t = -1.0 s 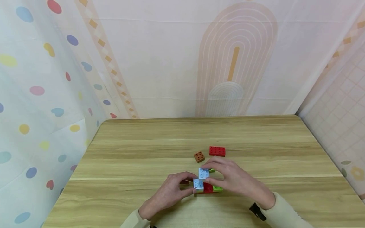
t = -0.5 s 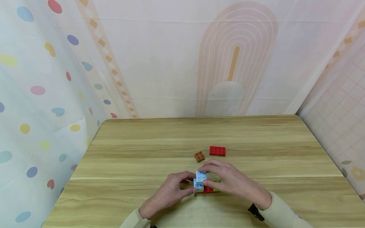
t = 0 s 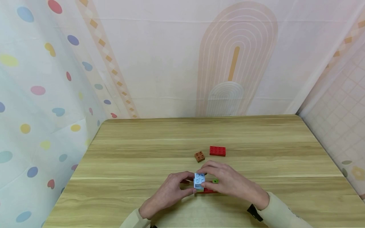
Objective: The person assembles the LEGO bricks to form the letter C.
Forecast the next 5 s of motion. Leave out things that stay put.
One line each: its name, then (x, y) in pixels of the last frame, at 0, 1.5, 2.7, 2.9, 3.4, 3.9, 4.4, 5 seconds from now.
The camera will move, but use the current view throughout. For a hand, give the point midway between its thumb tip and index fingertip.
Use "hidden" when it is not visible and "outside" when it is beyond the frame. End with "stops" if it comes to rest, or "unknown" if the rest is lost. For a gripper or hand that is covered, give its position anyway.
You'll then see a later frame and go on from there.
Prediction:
right hand: (190, 179) (190, 184) (193, 156) (192, 155) (190, 154) stops

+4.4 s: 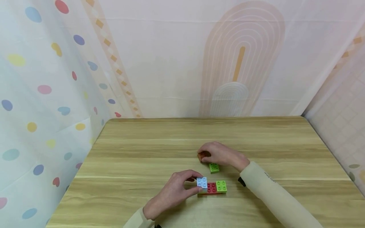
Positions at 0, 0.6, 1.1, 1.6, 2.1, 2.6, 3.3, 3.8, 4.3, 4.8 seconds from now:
brown square brick: (202, 156) (204, 155) (206, 155) (207, 156) (209, 158) (210, 160) (208, 165) (206, 170) (204, 175) (203, 179)
right hand: (191, 156) (193, 155) (194, 154) (196, 156) (198, 158) (200, 161) (198, 165) (196, 171) (193, 176) (191, 179)

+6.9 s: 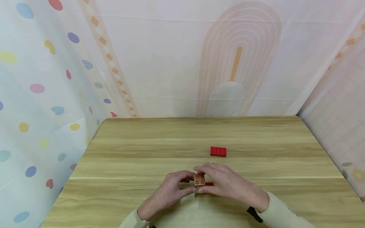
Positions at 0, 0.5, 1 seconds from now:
right hand: (187, 180) (201, 167) unknown

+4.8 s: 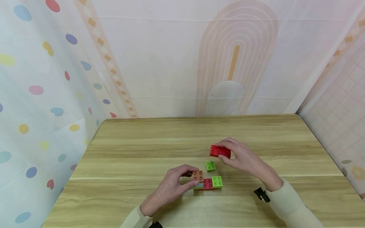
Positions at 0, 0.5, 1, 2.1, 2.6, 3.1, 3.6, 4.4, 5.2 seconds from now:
long red brick: (220, 151) (221, 154) (219, 158) (213, 167) (210, 170) (209, 172) stops
right hand: (208, 151) (208, 153) (207, 156) (201, 166) (198, 169) (197, 170) (196, 173) stops

